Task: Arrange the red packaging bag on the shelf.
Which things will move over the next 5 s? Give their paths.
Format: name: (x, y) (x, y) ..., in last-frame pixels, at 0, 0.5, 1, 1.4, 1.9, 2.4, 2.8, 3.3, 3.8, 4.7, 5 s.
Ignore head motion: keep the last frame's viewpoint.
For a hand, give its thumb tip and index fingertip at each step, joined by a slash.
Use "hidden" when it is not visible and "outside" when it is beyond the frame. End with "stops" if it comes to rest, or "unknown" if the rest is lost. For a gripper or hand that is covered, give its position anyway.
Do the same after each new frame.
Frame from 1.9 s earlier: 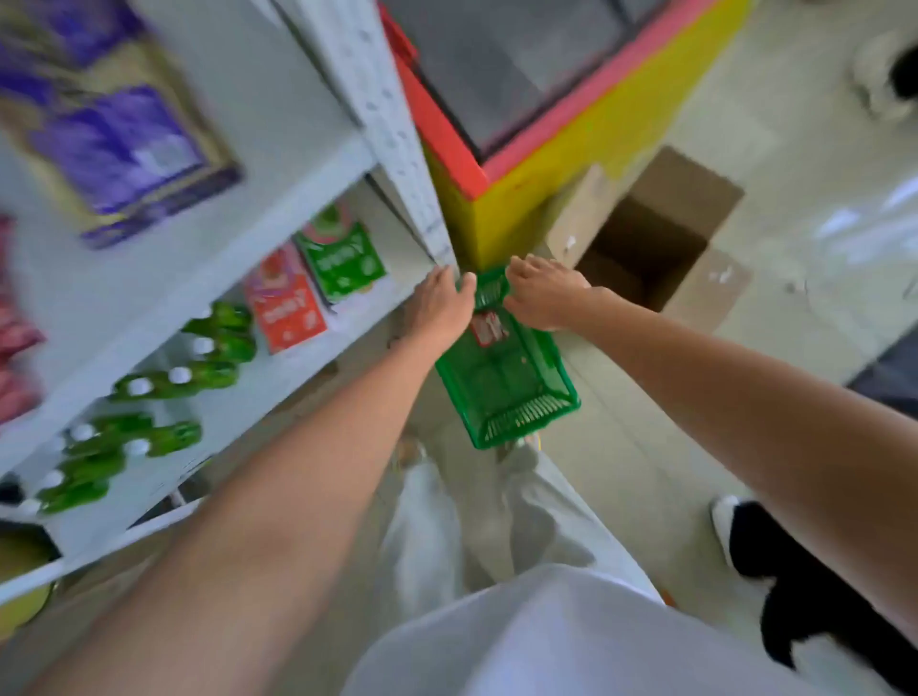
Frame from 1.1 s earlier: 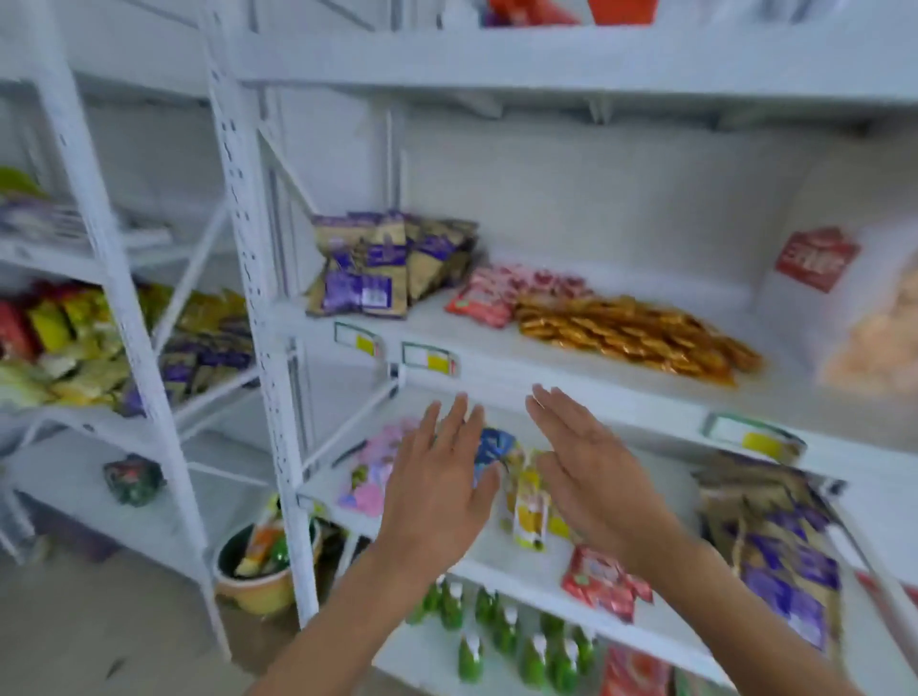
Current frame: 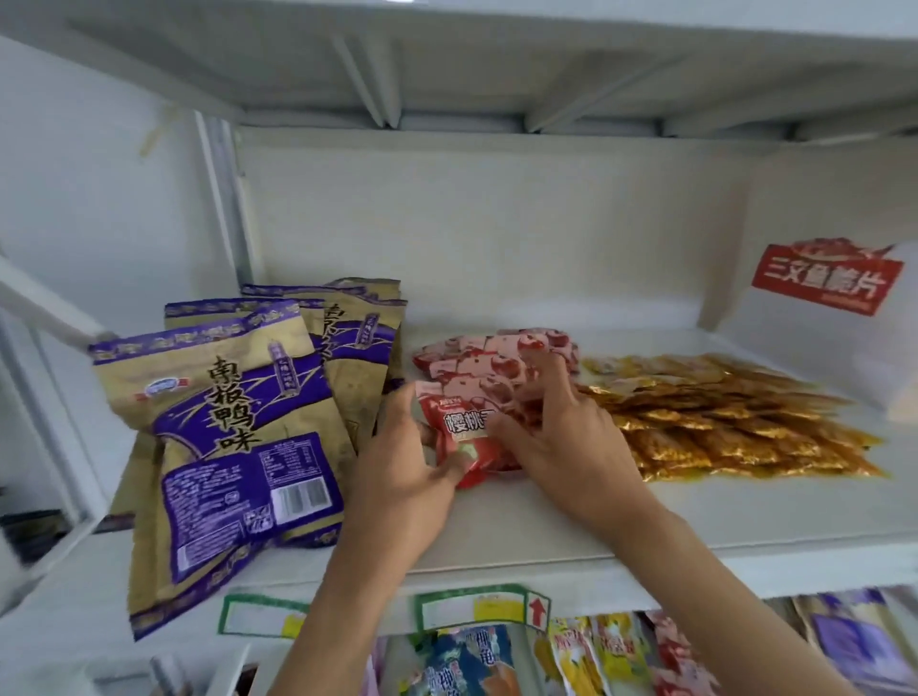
red dried cherry packet: (466, 428) (480, 403) (520, 411) (500, 389) (509, 389) (506, 403) (512, 384) (510, 381) (493, 400) (504, 412) (520, 401)
left hand: (473, 448)/(429, 373) (458, 412)/(451, 409) (496, 421)/(485, 419) (465, 396)/(453, 390) (504, 415)/(484, 398) (505, 422)/(493, 419) (499, 420)/(495, 401) (558, 434)/(519, 389) (476, 419)/(480, 391) (494, 430)/(458, 417) (559, 454)/(529, 430)
right hand: (488, 409)/(521, 349) (515, 394)/(524, 361) (563, 404)/(558, 412) (537, 383)/(533, 398) (537, 408)/(525, 409) (539, 432)/(527, 442) (543, 418)/(533, 421) (556, 404)/(523, 415) (536, 425)/(535, 422) (542, 437)/(528, 427) (565, 391)/(531, 450)

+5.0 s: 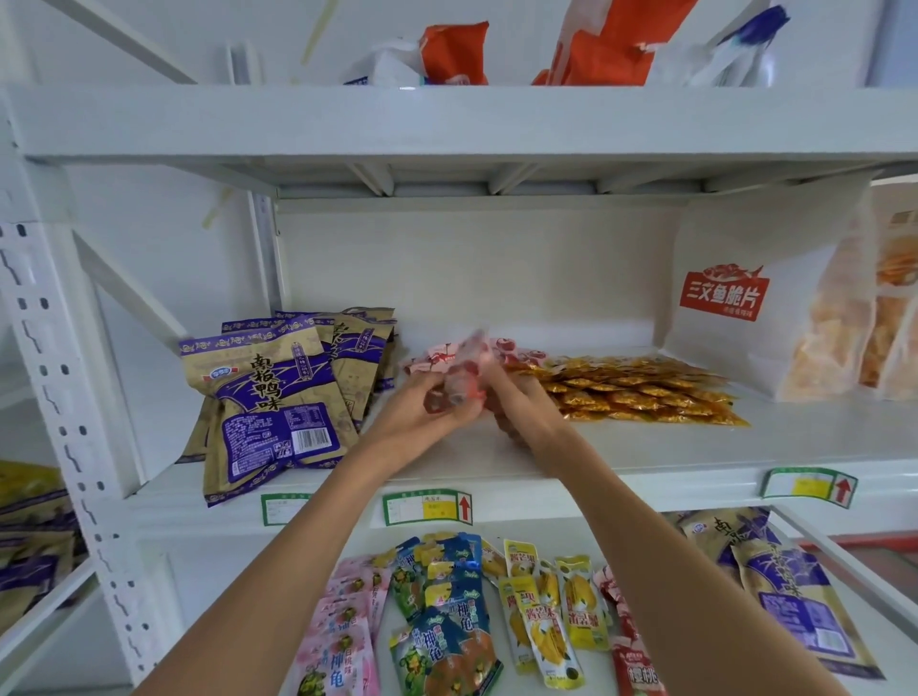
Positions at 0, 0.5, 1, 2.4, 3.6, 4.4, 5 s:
red dried cherry packet: (463, 373) (455, 377) (450, 395) (415, 372) hidden hidden hidden
red dried cherry packet: hidden hidden (444, 371) (472, 372) (469, 374) (453, 366) (447, 364)
left hand: (480, 398)/(468, 392) (436, 388)/(442, 369) (477, 423)/(462, 381) (447, 410)/(441, 376) (449, 407)/(449, 398) (433, 394)/(443, 414) (427, 386)/(443, 407)
right hand: (484, 357)/(464, 399) (470, 394)/(499, 367) (475, 364)/(481, 343) (476, 336)/(478, 343) (476, 391)/(475, 391) (458, 392)/(461, 412) (484, 380)/(476, 426)

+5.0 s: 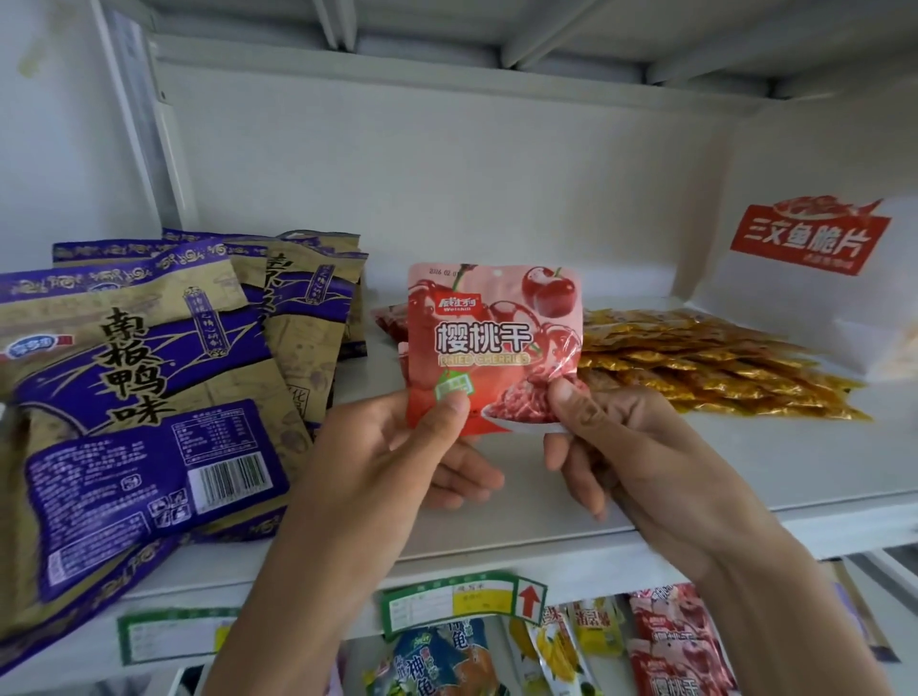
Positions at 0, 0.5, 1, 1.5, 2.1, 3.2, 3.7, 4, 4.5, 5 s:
red dried cherry packet: (493, 347) (480, 361) (451, 372) (473, 384) (500, 382) (523, 363) (483, 349) (499, 380) (504, 369) (504, 374)
left hand: (460, 391)/(480, 422) (452, 403)/(474, 427) (463, 407)/(483, 429) (472, 424)/(485, 438) (504, 447)/(505, 440) (467, 400)/(420, 402) (514, 385)/(519, 360) (481, 412)/(485, 390) (442, 396)/(458, 382) (430, 391)/(448, 381)
right hand: (566, 381)/(553, 467) (555, 392)/(548, 482) (520, 408)/(513, 492) (523, 402)/(547, 497) (530, 405)/(521, 456) (535, 396)/(532, 429) (558, 395)/(540, 365) (567, 376)/(533, 413) (578, 371)/(542, 413) (594, 371)/(583, 470)

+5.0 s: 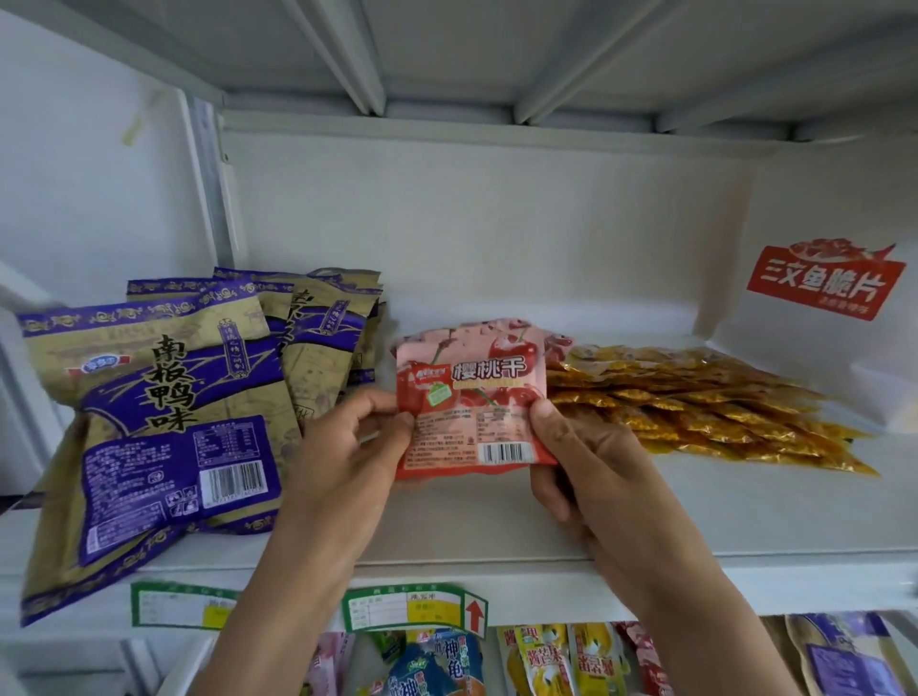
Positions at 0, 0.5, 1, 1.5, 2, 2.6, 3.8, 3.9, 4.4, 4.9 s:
red dried cherry packet: (472, 402) (406, 393) (430, 438) (470, 414) stops
red dried cherry packet: hidden hidden (468, 355) (468, 355) (470, 337) (499, 426) (482, 417) (486, 414) (466, 388) (430, 393)
left hand: (406, 414)/(422, 406) (371, 356)/(439, 385) (459, 438)/(404, 388) (472, 443)/(478, 429) (473, 447)/(472, 411) (393, 408)/(413, 412) (433, 430)/(434, 462) (443, 435)/(438, 475) (432, 417)/(409, 402) (361, 364)/(415, 376)
right hand: (543, 403)/(530, 493) (484, 431)/(432, 416) (472, 446)/(495, 466) (486, 379)/(520, 391) (479, 312)/(481, 307) (509, 374)/(512, 366) (527, 443)/(517, 435) (531, 432)/(520, 427) (477, 309)/(505, 372) (405, 393)/(465, 429)

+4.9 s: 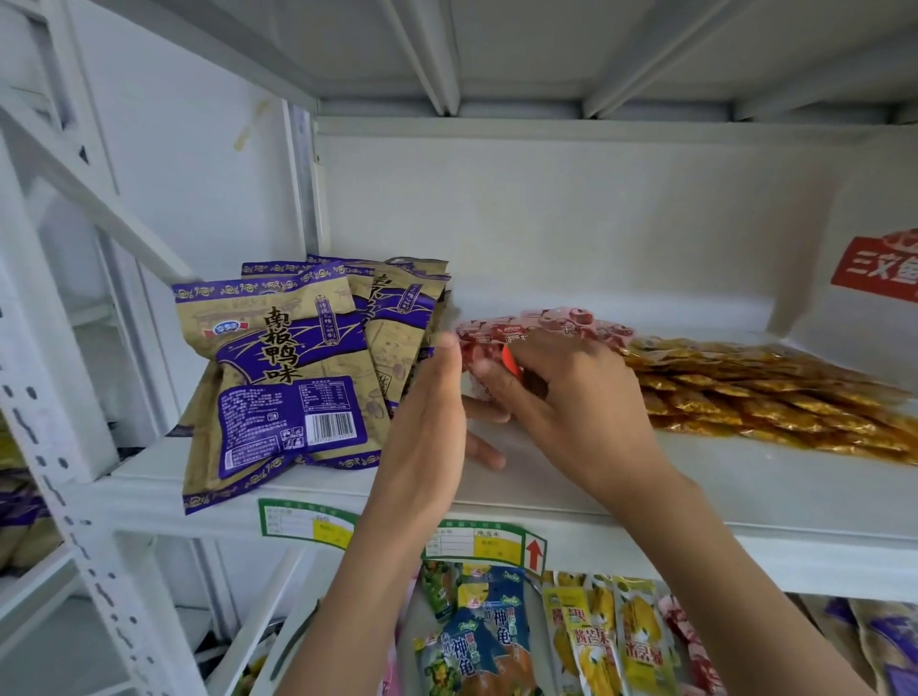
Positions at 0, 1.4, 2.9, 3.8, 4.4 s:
red dried cherry packet: (502, 359) (542, 381) (543, 425) (539, 414) (539, 414)
red dried cherry packet: hidden hidden (523, 338) (523, 338) (535, 246)
left hand: (444, 331)/(486, 348) (505, 396)/(512, 379) (551, 418)/(498, 382) (546, 424)/(520, 376) (549, 409)/(525, 368)
right hand: (481, 356)/(532, 392) (590, 417)/(569, 411) (587, 385)/(617, 406) (526, 319)/(509, 325) (547, 226)/(558, 235)

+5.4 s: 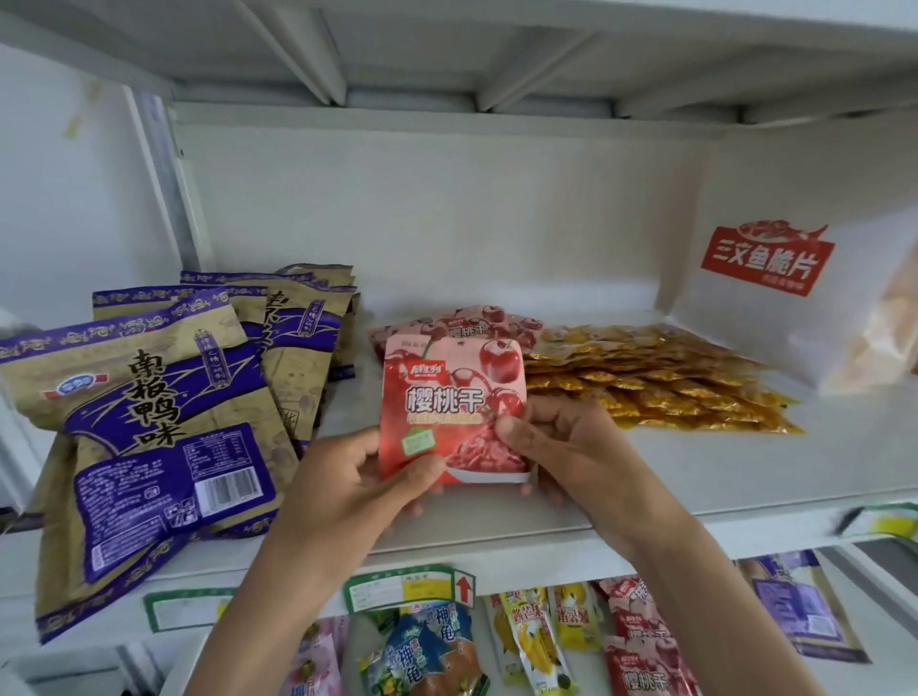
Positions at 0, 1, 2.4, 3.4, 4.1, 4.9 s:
red dried cherry packet: (453, 409) (442, 412) (456, 421) (523, 394) (453, 441) (458, 459)
left hand: (443, 458)/(440, 450) (431, 463)/(441, 460) (413, 434)/(442, 451) (452, 435)/(429, 404) (439, 435)/(400, 420) (479, 476)/(444, 422)
right hand: (500, 424)/(509, 454) (499, 449)/(529, 493) (508, 450)/(489, 465) (561, 426)/(530, 425) (472, 475)/(490, 394) (410, 352)/(410, 307)

